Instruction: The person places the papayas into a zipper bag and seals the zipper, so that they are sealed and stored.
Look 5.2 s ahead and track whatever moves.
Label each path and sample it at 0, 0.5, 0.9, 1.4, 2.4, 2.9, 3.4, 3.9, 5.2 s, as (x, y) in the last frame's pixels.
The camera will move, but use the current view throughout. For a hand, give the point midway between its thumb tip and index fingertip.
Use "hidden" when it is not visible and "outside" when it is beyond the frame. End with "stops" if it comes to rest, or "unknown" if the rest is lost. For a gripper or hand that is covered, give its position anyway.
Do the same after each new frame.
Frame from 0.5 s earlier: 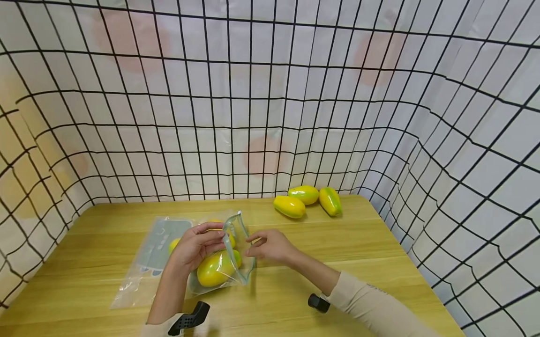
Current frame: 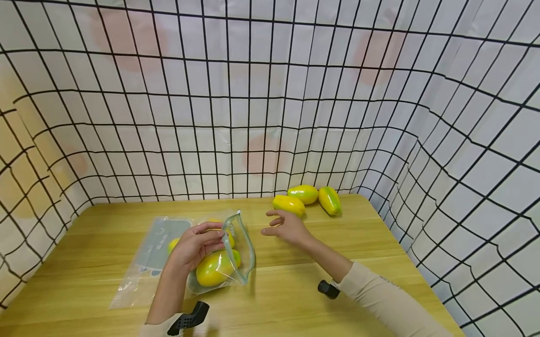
yellow-green papaya: (289, 205) (289, 205) (287, 205) (289, 206) (289, 205) (288, 205) (283, 206) (273, 210) (250, 233)
right hand: (267, 222) (279, 205) (288, 198) (296, 197) (298, 204) (298, 206) (294, 207) (284, 209) (263, 230)

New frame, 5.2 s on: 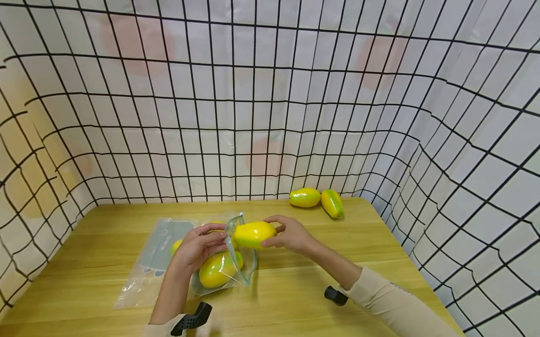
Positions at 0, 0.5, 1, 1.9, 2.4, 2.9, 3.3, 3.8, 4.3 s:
yellow-green papaya: (254, 234) (252, 239) (250, 241) (244, 242) (241, 241) (240, 241) stops
yellow-green papaya: (219, 231) (219, 231) (219, 231) (213, 226) (210, 225) (202, 225) stops
right hand: (266, 232) (262, 235) (259, 237) (251, 240) (250, 239) stops

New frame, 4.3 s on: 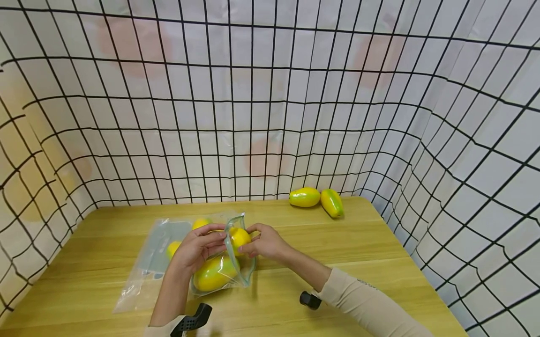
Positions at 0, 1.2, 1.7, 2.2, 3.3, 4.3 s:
right hand: (246, 241) (248, 237) (245, 238) (246, 240) (242, 243) (298, 214)

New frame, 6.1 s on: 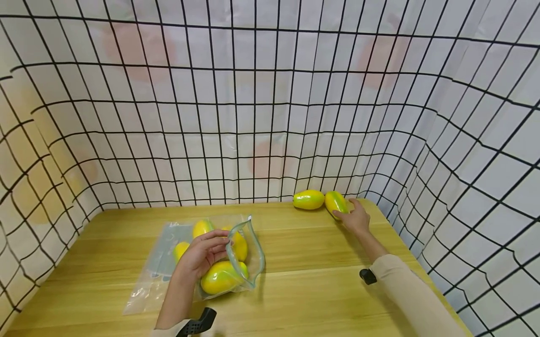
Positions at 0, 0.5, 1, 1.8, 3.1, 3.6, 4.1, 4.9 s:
yellow-green papaya: (337, 204) (337, 204) (337, 204) (339, 205) (335, 197) (312, 199) (297, 210) (278, 231)
right hand: (345, 204) (345, 206) (344, 206) (348, 206) (342, 198) (322, 200) (307, 209) (290, 228)

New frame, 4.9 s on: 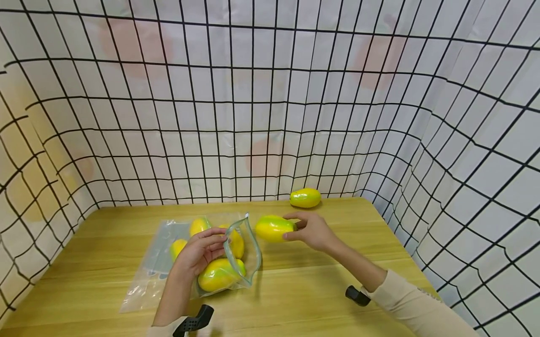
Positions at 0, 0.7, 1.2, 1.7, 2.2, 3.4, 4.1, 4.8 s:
yellow-green papaya: (234, 242) (234, 242) (234, 242) (234, 242) (234, 242) (219, 227) (214, 226) (205, 225)
yellow-green papaya: (275, 228) (265, 241) (262, 248) (259, 251) (256, 250) (248, 252) (243, 252) (240, 253)
yellow-green papaya: (180, 249) (180, 249) (180, 249) (180, 249) (180, 249) (172, 259) (168, 263) (164, 266)
yellow-green papaya: (200, 227) (200, 227) (200, 227) (200, 227) (200, 227) (194, 230) (190, 230) (180, 234)
right hand: (287, 226) (277, 237) (273, 244) (270, 248) (268, 245) (260, 248) (255, 251) (251, 252)

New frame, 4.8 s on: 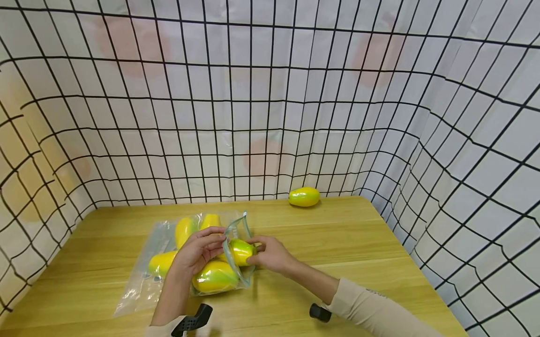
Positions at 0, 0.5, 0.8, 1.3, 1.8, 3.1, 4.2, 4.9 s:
yellow-green papaya: (239, 253) (237, 253) (236, 252) (234, 251) (234, 251) (229, 253) (224, 254) (225, 254)

